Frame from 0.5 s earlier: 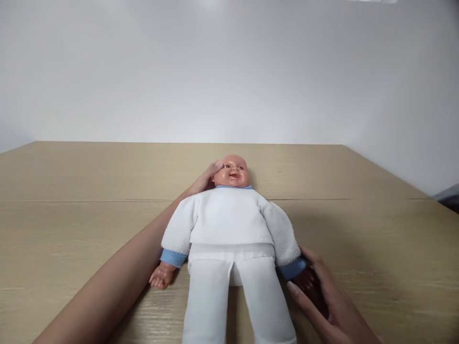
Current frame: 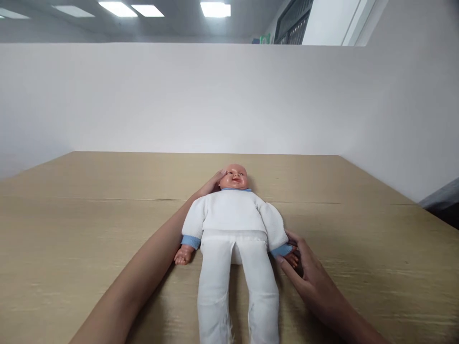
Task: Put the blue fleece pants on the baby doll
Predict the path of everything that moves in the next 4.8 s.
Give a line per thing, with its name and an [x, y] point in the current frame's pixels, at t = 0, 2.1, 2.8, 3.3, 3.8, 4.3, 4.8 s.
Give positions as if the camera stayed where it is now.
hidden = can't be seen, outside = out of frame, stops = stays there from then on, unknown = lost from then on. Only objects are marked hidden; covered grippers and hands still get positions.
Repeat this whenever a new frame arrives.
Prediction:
blue fleece pants: hidden hidden outside [230, 306] [238, 327] [249, 286] [262, 296]

